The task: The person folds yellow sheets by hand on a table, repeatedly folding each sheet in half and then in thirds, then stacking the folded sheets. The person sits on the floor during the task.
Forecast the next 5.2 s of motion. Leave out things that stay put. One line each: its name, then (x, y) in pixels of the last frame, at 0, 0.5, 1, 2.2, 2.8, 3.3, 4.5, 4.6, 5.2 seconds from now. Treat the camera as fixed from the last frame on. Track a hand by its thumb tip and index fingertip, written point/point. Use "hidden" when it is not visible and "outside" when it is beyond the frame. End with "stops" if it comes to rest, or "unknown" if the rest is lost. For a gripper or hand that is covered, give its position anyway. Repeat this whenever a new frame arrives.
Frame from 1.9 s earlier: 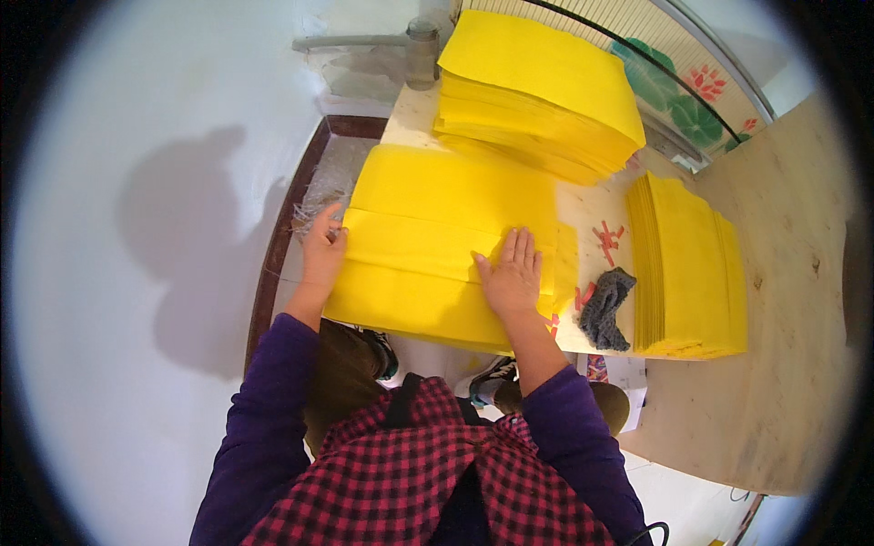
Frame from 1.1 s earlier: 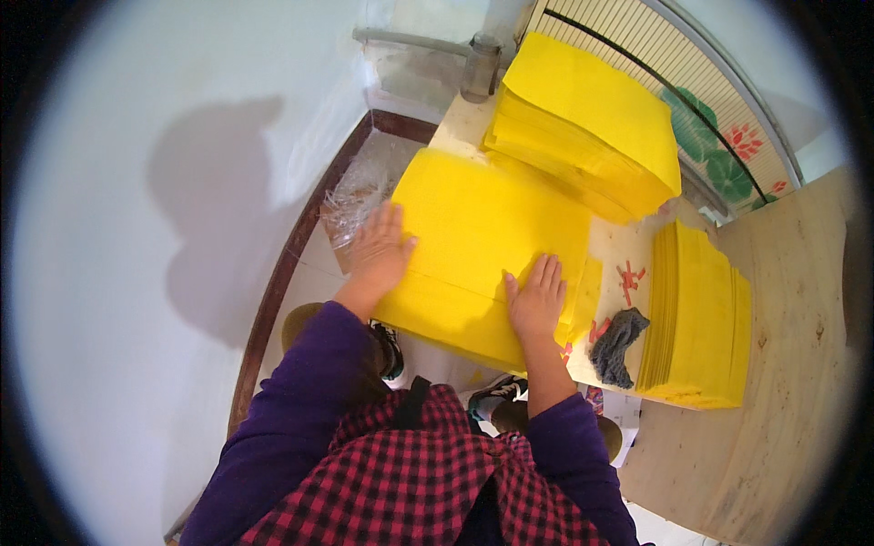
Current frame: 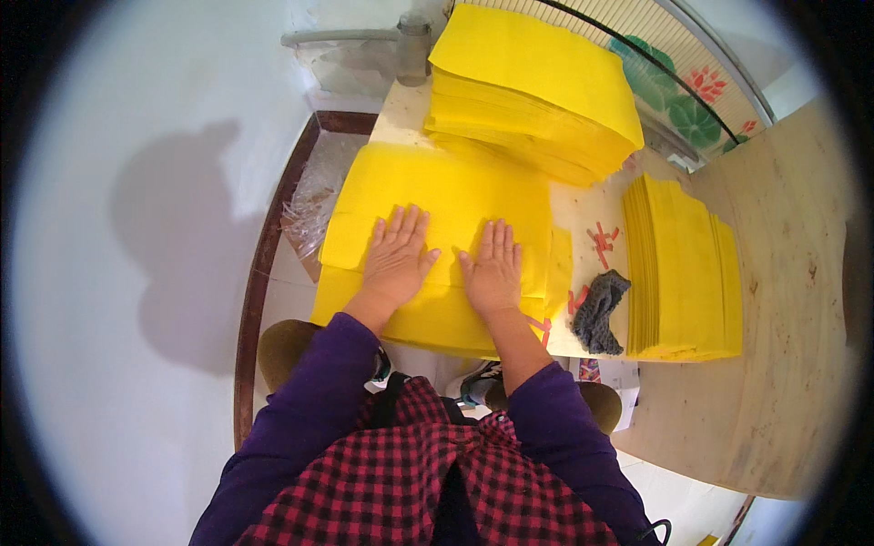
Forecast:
left hand: (433, 252)/(422, 214) (387, 237)/(374, 203) (385, 235)/(372, 202) (385, 236)/(372, 203) (344, 255)/(367, 257) (338, 248)/(341, 240) (365, 174)/(370, 167) (361, 175)/(367, 166) (344, 199)/(347, 189)
right hand: (461, 253)/(489, 222) (493, 248)/(514, 224) (532, 316)/(543, 317) (538, 290)/(532, 274) (550, 270)/(541, 261) (547, 281)/(558, 262) (539, 212)/(537, 208) (540, 212)/(540, 208) (537, 236)/(542, 225)

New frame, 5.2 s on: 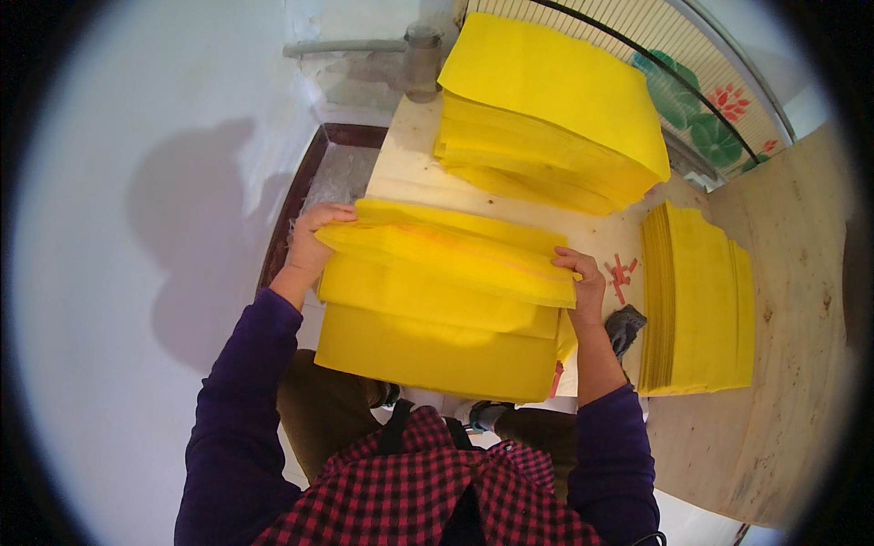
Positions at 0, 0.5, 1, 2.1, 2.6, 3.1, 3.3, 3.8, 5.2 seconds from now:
left hand: (349, 228)/(352, 217) (337, 243)/(346, 232) (396, 235)/(404, 206) (421, 266)/(420, 233) (423, 274)/(421, 241) (420, 275)/(419, 243) (421, 275)/(419, 244) (464, 267)/(454, 232) (418, 248)/(402, 213)
right hand: (552, 270)/(558, 259) (550, 274)/(553, 265) (549, 273)/(552, 264) (577, 264)/(570, 251) (542, 283)/(555, 254) (414, 271)/(444, 237) (458, 274)/(497, 245) (505, 274)/(545, 254) (487, 264)/(519, 235)

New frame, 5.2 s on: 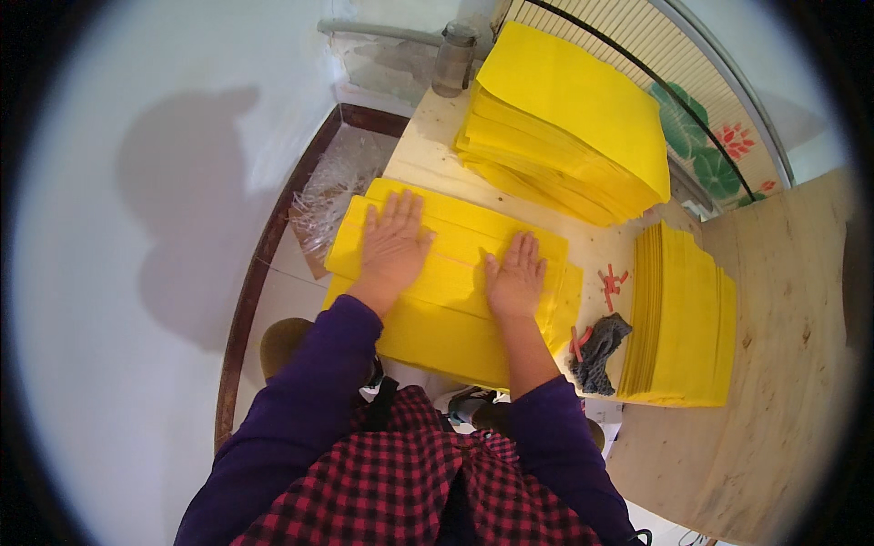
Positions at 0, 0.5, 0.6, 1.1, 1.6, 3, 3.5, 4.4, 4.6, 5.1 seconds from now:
folded bundle of yellow sheets: (444, 257) (441, 253) (445, 254) (464, 263) (492, 346) (716, 357) (720, 350) (712, 347) stops
left hand: (427, 233)/(416, 197) (311, 219)/(290, 199) (314, 224)/(294, 201) (402, 306)/(430, 313) (427, 288)/(453, 280) (734, 295)/(733, 294) (737, 292)/(735, 289) (723, 283)/(721, 274) (725, 281)/(722, 275) (717, 275)/(716, 270)
right hand: (489, 257)/(522, 234) (527, 268)/(542, 252) (528, 264)/(542, 250) (551, 263)/(552, 259) (569, 389)/(572, 377) (708, 420)/(707, 414) (720, 393)/(717, 394) (713, 395)/(718, 395) stops

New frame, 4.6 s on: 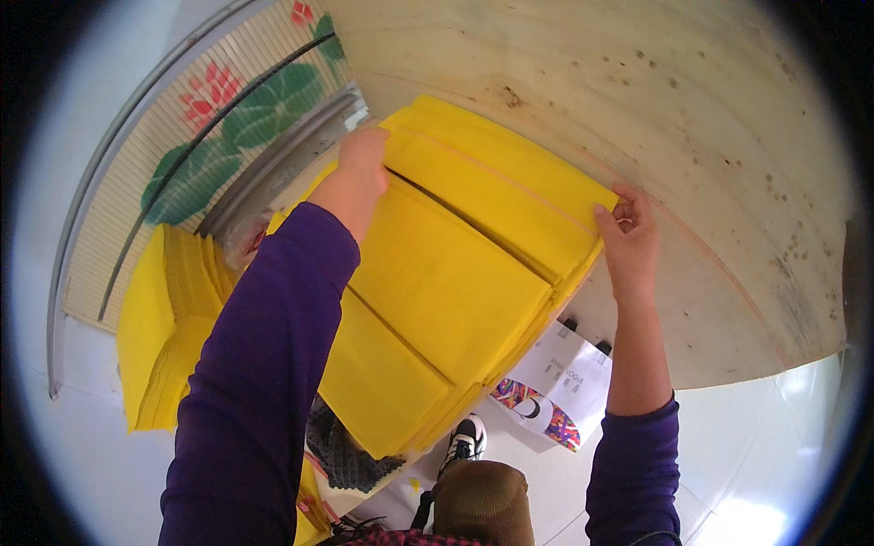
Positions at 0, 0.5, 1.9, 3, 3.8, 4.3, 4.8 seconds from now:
folded bundle of yellow sheets: (494, 182) (489, 180) (469, 161) stops
dark gray cloth: (341, 455) (341, 455) (341, 455) (352, 401) (358, 407) (336, 433) (336, 433)
batch of flat yellow sheets: (310, 508) (310, 508) (310, 508) (310, 508) (310, 508) (310, 508) (262, 493)
left hand: (388, 129)/(388, 129) (386, 140)/(384, 136) (283, 208)/(273, 153) outside outside outside/(239, 542) (228, 512)/(222, 504)
right hand: (597, 208)/(610, 193) (606, 199)/(609, 196) (640, 292)/(642, 281) (358, 414)/(366, 405) (353, 399)/(368, 393) (295, 498)/(293, 492) (281, 473)/(276, 461)

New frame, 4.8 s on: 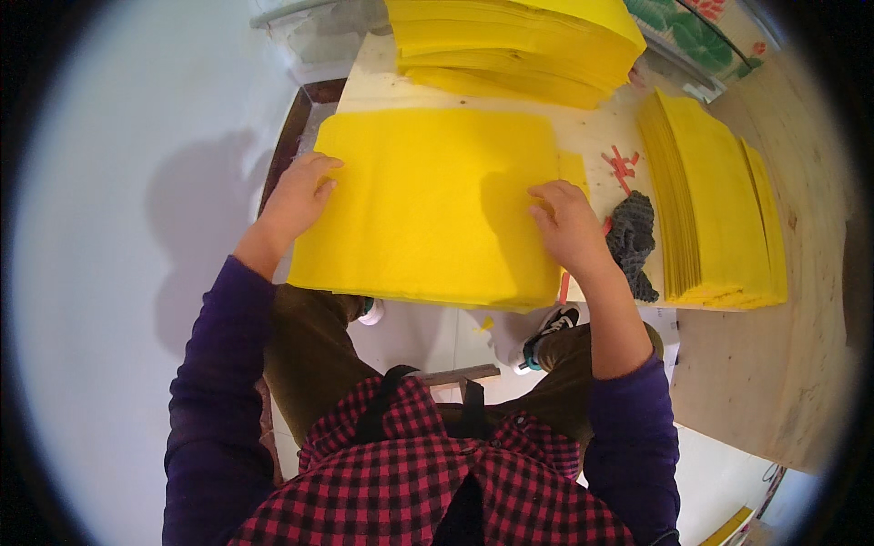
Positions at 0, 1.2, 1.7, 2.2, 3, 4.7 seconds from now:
left hand: (327, 188)/(333, 173) (327, 208)/(338, 198) (331, 204)/(342, 194) (333, 199)/(343, 190) (336, 200)/(347, 192) (326, 199)/(336, 188)
right hand: (536, 211)/(537, 197) (541, 223)/(543, 205) (544, 219)/(543, 202) (542, 212)/(542, 200) (540, 225)/(540, 208) (539, 232)/(539, 208)

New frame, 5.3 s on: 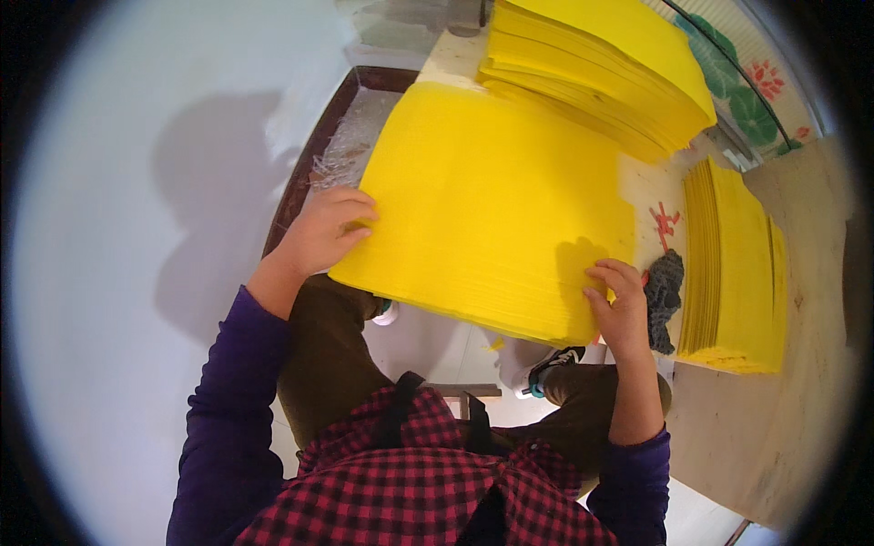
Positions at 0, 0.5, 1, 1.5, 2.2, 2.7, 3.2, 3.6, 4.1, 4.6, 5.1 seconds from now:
left hand: (362, 233)/(369, 218) (362, 231)/(366, 221) (364, 237)/(370, 219) (354, 238)/(366, 218) (350, 230)/(355, 220) (346, 235)/(348, 228) (335, 238)/(347, 228) (389, 247)/(396, 228) (556, 326)/(575, 282) (548, 329)/(569, 275) (546, 329)/(567, 275)
right hand: (593, 293)/(595, 275) (589, 287)/(592, 280) (594, 284)/(596, 276) (595, 285)/(598, 278) (599, 284)/(600, 279) (594, 290)/(596, 285) (589, 295)/(590, 285) (627, 302)/(625, 291) (616, 307)/(612, 302) (593, 315)/(584, 304) (591, 320)/(580, 305)

